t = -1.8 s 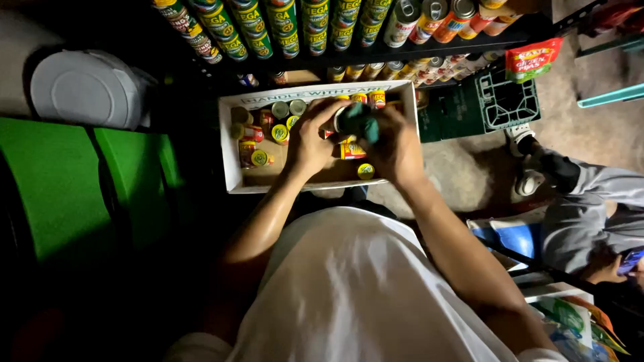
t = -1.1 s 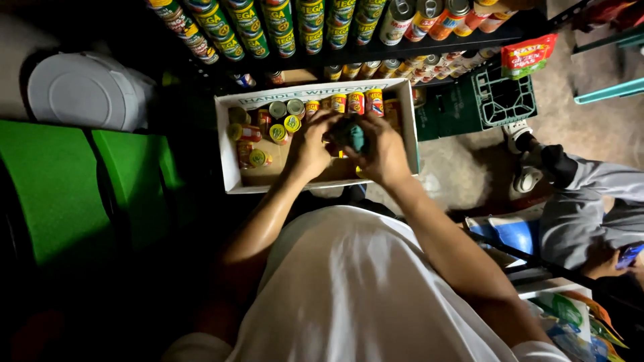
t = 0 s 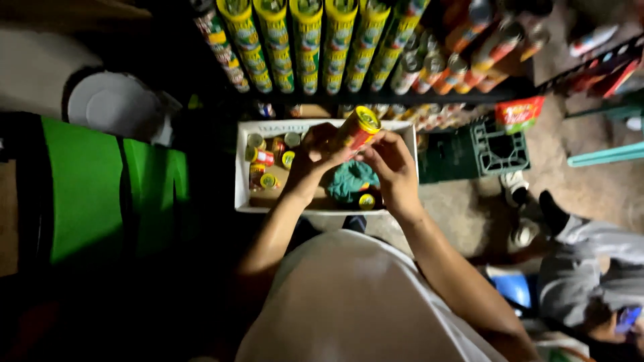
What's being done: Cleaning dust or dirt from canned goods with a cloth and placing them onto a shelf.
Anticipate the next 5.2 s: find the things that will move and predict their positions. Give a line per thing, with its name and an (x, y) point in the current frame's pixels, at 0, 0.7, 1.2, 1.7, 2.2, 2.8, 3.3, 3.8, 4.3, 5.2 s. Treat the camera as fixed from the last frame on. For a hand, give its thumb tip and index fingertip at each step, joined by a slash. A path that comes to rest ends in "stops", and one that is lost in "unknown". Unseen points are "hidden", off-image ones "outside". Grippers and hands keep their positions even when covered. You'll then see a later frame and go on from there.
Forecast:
green cloth: (351, 181) (351, 181) (351, 181) (351, 181) (351, 181) (347, 166) (354, 175) (375, 178) (385, 161) (417, 141)
red sardine can with yellow rim: (357, 129) outside outside outside hidden hidden hidden hidden hidden hidden
red sardine can with yellow rim: hidden hidden hidden hidden hidden (324, 165) (321, 161) (327, 163) (361, 175) (379, 151)
left hand: (347, 151)/(334, 138) outside outside outside (323, 135)/(330, 120) (316, 185)/(313, 180) (319, 159)/(304, 159) (330, 169)/(330, 168) (371, 151)/(367, 160) (392, 115)/(409, 131)
right hand: (367, 150)/(372, 137) outside outside outside outside (341, 199)/(341, 173) (373, 186)/(359, 169) (375, 175)/(378, 166) (367, 164)/(388, 150) (401, 164)/(413, 151)

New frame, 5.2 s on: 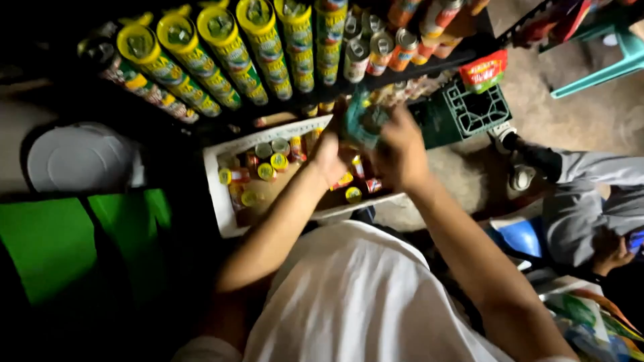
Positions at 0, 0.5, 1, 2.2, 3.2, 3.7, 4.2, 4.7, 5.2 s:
green cloth: (363, 119) (376, 95) (363, 119) (379, 97) (416, 91) (393, 125) (403, 118) (381, 139) (384, 121)
red sardine can with yellow rim: (341, 138) (348, 122) (355, 88) (367, 70) (369, 103) (362, 88) (357, 90) (348, 94) (352, 113)
left hand: (339, 98)/(363, 109) (340, 103)/(349, 107) (334, 103)/(357, 104) (339, 70)/(362, 76) (352, 83)/(364, 81) (364, 89)/(376, 87) (362, 96)/(363, 94) (357, 93)/(337, 93) (366, 133)/(371, 87)
right hand: (358, 146)/(365, 130) (362, 104)/(376, 99) (348, 138)/(361, 123) (354, 116)/(378, 97) (394, 93)/(426, 66) (373, 133)/(392, 128) (387, 117)/(399, 110) (364, 135)/(375, 141) (370, 134)/(385, 124)

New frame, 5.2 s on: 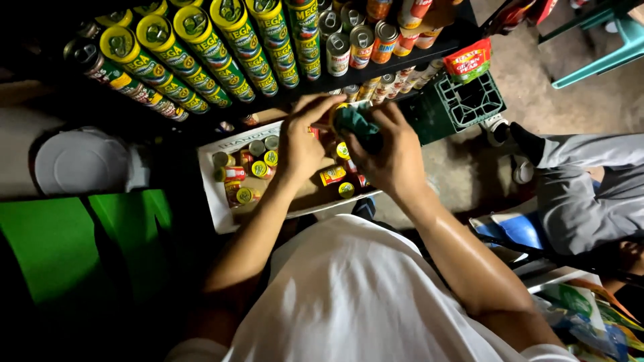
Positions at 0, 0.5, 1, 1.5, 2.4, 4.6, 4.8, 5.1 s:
green cloth: (356, 125) (356, 144) (360, 119) (343, 151) (289, 175) stops
red sardine can with yellow rim: (330, 118) (332, 121) (332, 118) (296, 109) (273, 50) hidden hidden hidden
left hand: (345, 136)/(344, 92) (335, 122)/(342, 99) (323, 126)/(346, 101) (320, 122)/(295, 92) (296, 72)/(260, 43) (201, 206)/(192, 212) (258, 175)/(266, 159) (270, 191)/(264, 178)
right hand: (345, 137)/(360, 128) (341, 124)/(351, 142) (349, 123)/(359, 107) (332, 154)/(336, 148) (283, 100)/(288, 48) (290, 80)/(289, 70) (316, 161)/(312, 149) (285, 186)/(283, 172)

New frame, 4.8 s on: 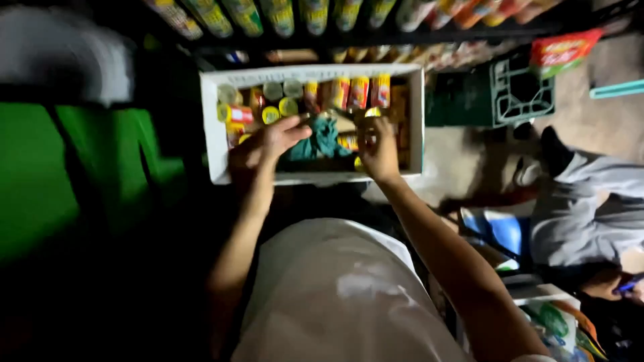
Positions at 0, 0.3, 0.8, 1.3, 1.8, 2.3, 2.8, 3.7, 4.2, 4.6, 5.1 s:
green cloth: (318, 140) (318, 140) (320, 131) (385, 137) (375, 110) (396, 117) (359, 136) (360, 125) (360, 134) (364, 127) (373, 134)
yellow and red labeled can: (340, 93) (340, 93) (340, 93) (340, 75) (352, 116) (354, 111) (359, 104) (362, 93) (360, 93) (366, 91) (374, 92)
left hand: (287, 135)/(301, 117) (291, 149)/(286, 131) (305, 106)/(307, 75) (347, 84)/(329, 70) (348, 112)/(351, 113) (348, 116)/(357, 120) (338, 91)/(357, 105) (331, 80)/(360, 100) (339, 85)/(355, 82) (350, 80)/(367, 86) (356, 86)/(366, 81)
right hand: (359, 137)/(359, 122) (307, 146)/(309, 128) (325, 139)/(320, 121) (410, 136)/(407, 130) (358, 121)/(379, 104) (369, 137)/(380, 120) (337, 163)/(345, 143) (340, 151)/(354, 137) (341, 162)/(365, 148) (345, 149)/(367, 136) (355, 154)/(377, 141)

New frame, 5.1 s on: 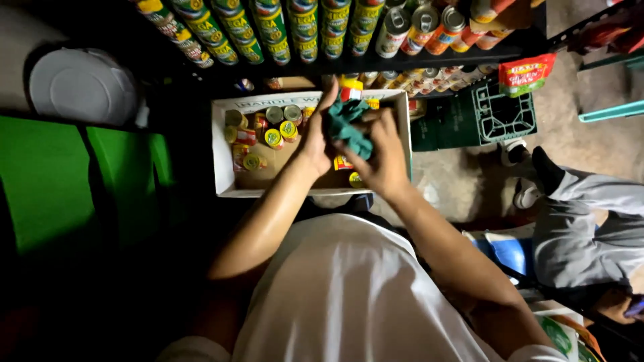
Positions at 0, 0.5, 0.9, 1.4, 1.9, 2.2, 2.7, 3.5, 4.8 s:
green cloth: (349, 126) (367, 113) (359, 128) (384, 119) (371, 143) (377, 133) (349, 133) (349, 158) (298, 134)
yellow and red labeled can: (350, 92) (359, 91) (333, 87) (348, 95) (338, 96) (329, 121) (321, 135) (325, 147) (313, 156)
left hand: (331, 85)/(345, 87) (337, 88)/(363, 98) (320, 73)/(341, 77) (338, 90)/(345, 92) (340, 97)/(327, 87) (350, 138)/(335, 101) (330, 164)/(325, 134) (323, 162)/(333, 134) (308, 138)/(318, 133)
right hand: (335, 145)/(353, 132) (357, 127)/(383, 101) (349, 141)/(363, 129) (366, 123)/(377, 117) (350, 135)/(361, 126) (361, 132)/(371, 122) (331, 151)/(341, 137) (333, 177)/(340, 159) (322, 174)/(324, 151)

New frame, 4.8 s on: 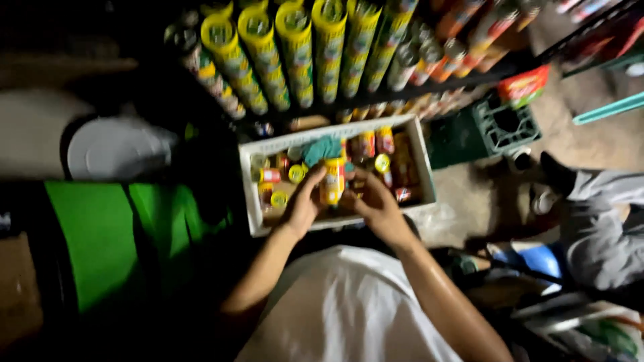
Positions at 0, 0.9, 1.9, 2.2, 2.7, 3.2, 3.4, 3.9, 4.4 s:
green cloth: (322, 150) (322, 150) (322, 150) (322, 150) (321, 156) (335, 147) (327, 143) (386, 172) (314, 149)
yellow and red labeled can: (333, 181) outside hidden hidden hidden hidden hidden hidden hidden
left hand: (327, 166)/(335, 160) (290, 110)/(322, 109) (289, 178)/(284, 178) (291, 198)/(282, 180) (292, 208)/(288, 187) (327, 175)/(319, 167) (327, 174)/(321, 167) (313, 178)/(312, 172) (323, 167)/(323, 161)
right hand: (344, 197)/(342, 176) outside (346, 161)/(347, 135) (315, 199)/(311, 176) (325, 165)/(326, 165) (356, 155)/(362, 136) (341, 179)/(342, 172) (345, 110)/(347, 116) (372, 131)/(372, 129)

